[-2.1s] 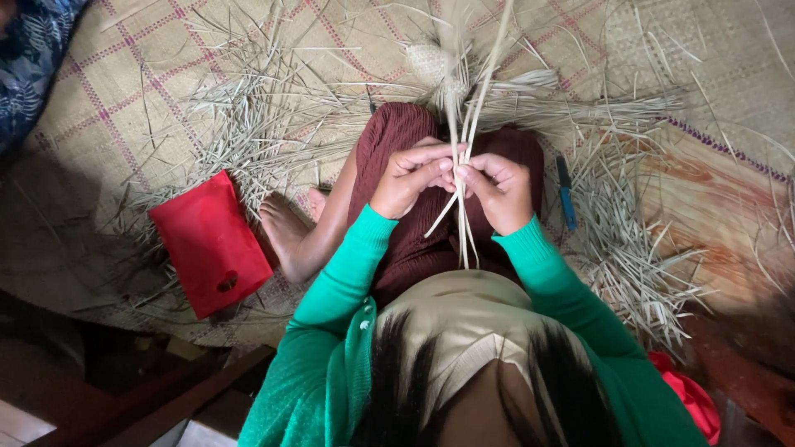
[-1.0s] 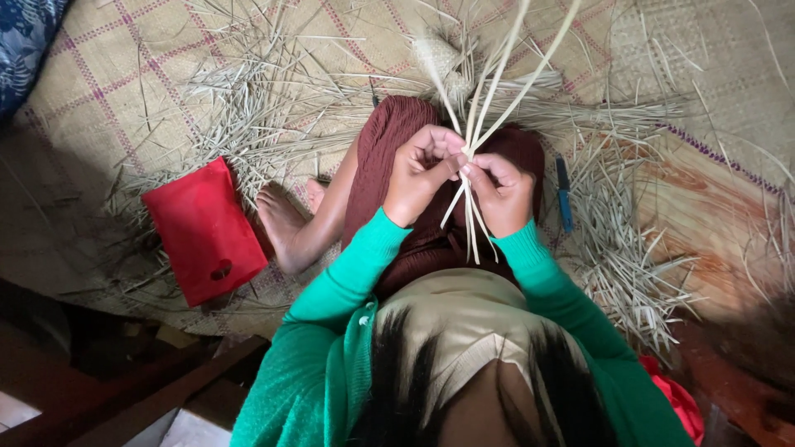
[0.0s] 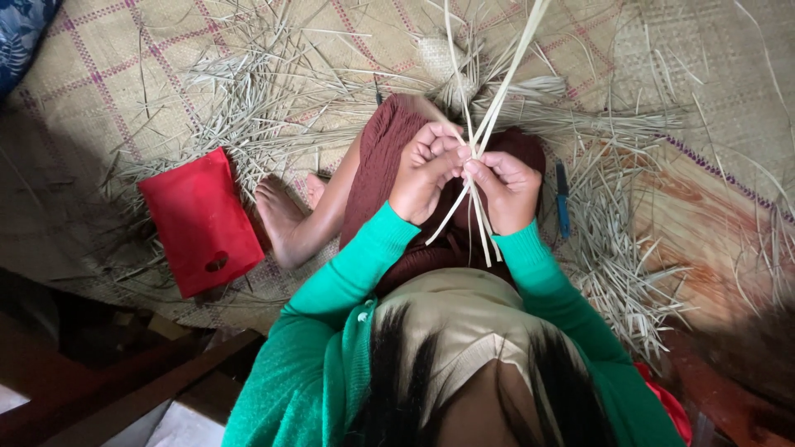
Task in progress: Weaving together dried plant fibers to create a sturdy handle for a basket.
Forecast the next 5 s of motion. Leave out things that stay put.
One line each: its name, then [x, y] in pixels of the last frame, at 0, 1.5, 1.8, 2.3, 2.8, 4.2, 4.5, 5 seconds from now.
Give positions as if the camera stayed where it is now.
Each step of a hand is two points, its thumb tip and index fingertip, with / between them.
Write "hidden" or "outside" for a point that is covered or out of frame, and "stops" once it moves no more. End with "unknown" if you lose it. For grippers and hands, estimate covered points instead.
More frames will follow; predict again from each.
left hand: [464, 149]/[459, 135] [463, 152]/[474, 146] [476, 161]/[476, 149] [468, 157]/[469, 148] [467, 160]/[466, 153] [475, 169]/[467, 151] [472, 166]/[466, 150] [469, 161]/[461, 146]
right hand: [469, 164]/[473, 164] [473, 168]/[476, 166] [474, 167]/[477, 166] [471, 166]/[478, 163] [466, 170]/[477, 164] [484, 157]/[488, 158] [481, 156]/[483, 160] [480, 156]/[477, 157]

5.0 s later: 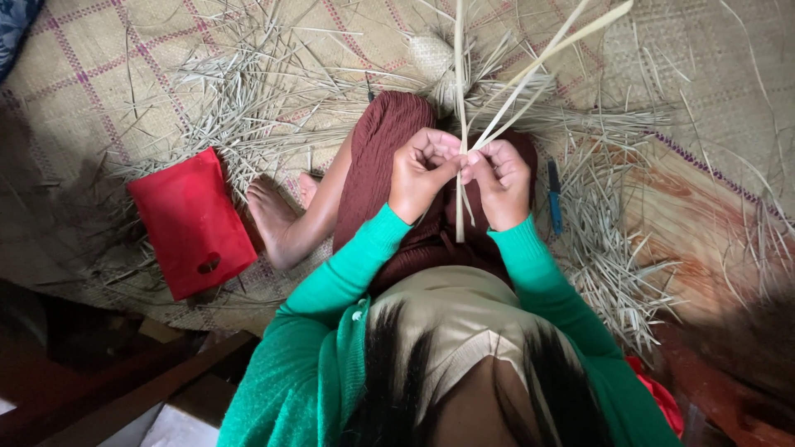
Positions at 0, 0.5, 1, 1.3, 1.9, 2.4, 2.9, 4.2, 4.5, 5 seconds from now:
left hand: [464, 159]/[456, 144] [464, 161]/[457, 141] [461, 161]/[456, 143] [462, 161]/[456, 142] [456, 161]/[452, 141] [458, 167]/[457, 152] [456, 167]/[453, 154] [459, 171]/[457, 153] [462, 168]/[462, 159] [468, 166]/[465, 148]

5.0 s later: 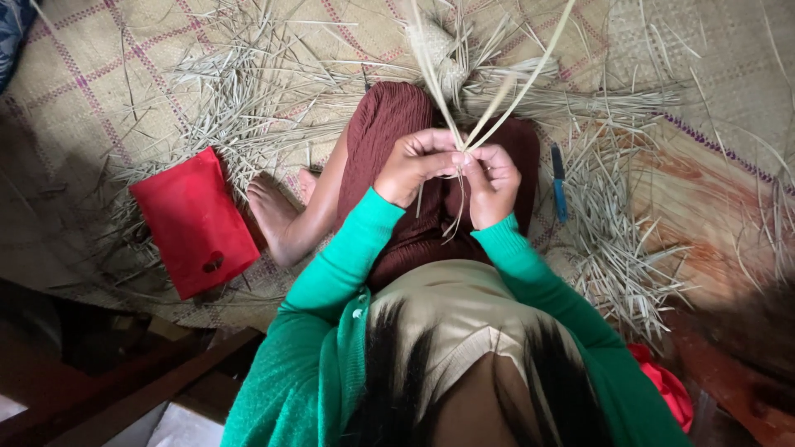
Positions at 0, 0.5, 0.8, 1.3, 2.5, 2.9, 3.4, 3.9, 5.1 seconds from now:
bunch of pale, partly braided plant fiber strips: [462, 149] [463, 151] [463, 150] [458, 143] [471, 131] [523, 63] [470, 139] [473, 149] [418, 40]
left hand: [463, 158]/[460, 140] [459, 158]/[459, 144] [459, 153]/[458, 144] [456, 146]/[457, 142] [471, 135]/[471, 133] [512, 68]/[520, 63] [463, 146]/[467, 139] [467, 155]/[470, 148] unknown
right hand: [466, 158]/[468, 157] [463, 155]/[466, 155] [463, 157]/[469, 156] [465, 155]/[470, 151] [475, 137]/[479, 125] [527, 77]/[535, 72] [472, 146]/[479, 142] [478, 154]/[482, 150] [417, 46]/[418, 33]

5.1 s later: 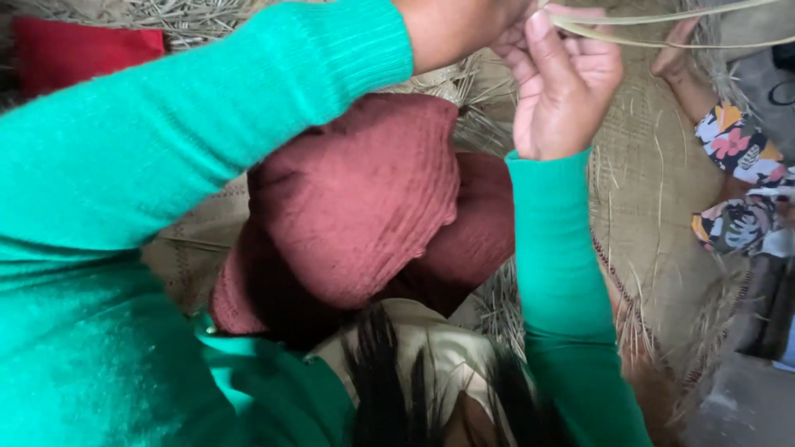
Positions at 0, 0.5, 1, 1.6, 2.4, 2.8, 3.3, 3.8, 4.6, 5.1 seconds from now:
bunch of pale, partly braided plant fiber strips: [547, 15] [589, 17] [553, 53] [729, 188] [405, 147] [392, 137] [401, 154] [382, 148] [391, 143] [389, 144]
right hand: [541, 23]/[552, 7] [572, 23]/[582, 4] [560, 66]/[560, 54] [704, 198]/[721, 187] [412, 160]/[408, 151] [402, 147]/[398, 140] [407, 164]/[406, 161] [391, 158]/[385, 152] [404, 148]/[402, 144] [401, 151]/[399, 145]

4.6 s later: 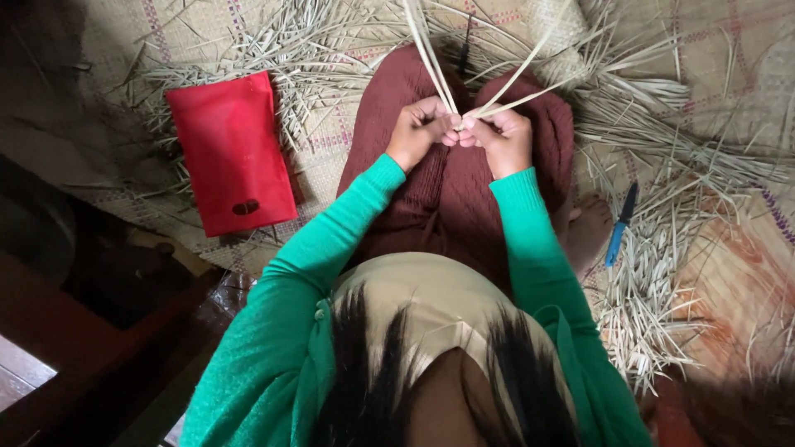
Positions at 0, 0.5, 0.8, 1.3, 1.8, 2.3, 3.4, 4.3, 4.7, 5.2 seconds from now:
left hand: [453, 119]/[454, 121] [453, 121]/[450, 121] [451, 122]/[448, 121] [449, 120]/[446, 121] [450, 122]/[448, 120] [456, 120]/[448, 111] [451, 122]/[446, 103] [456, 120]/[455, 98] [458, 116]/[451, 96] [455, 116]/[456, 111]
right hand: [471, 121]/[469, 117] [470, 124]/[468, 119] [465, 128]/[466, 122] [460, 123]/[463, 113] [465, 120]/[480, 111] [456, 130]/[463, 118] [463, 120]/[463, 116] stops

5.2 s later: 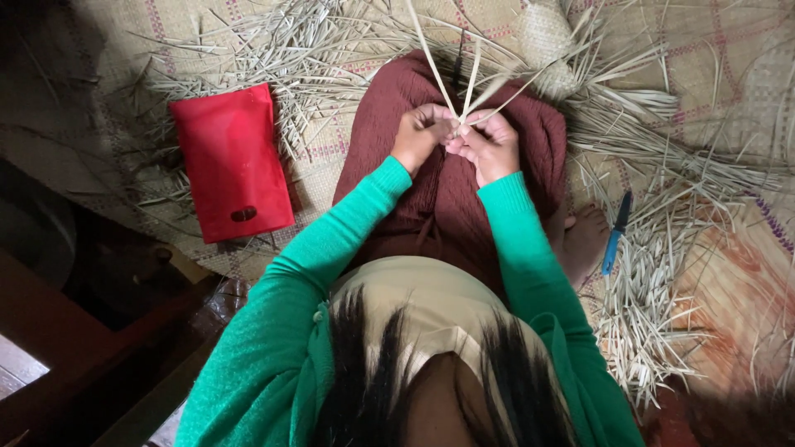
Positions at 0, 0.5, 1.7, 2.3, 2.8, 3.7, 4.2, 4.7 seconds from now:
right hand: [464, 126]/[467, 120] [462, 128]/[464, 121] [469, 124]/[468, 122] [493, 119]/[501, 113] [468, 131]/[470, 120] [574, 128]/[565, 119] [473, 129]/[475, 125] [477, 128]/[478, 121]

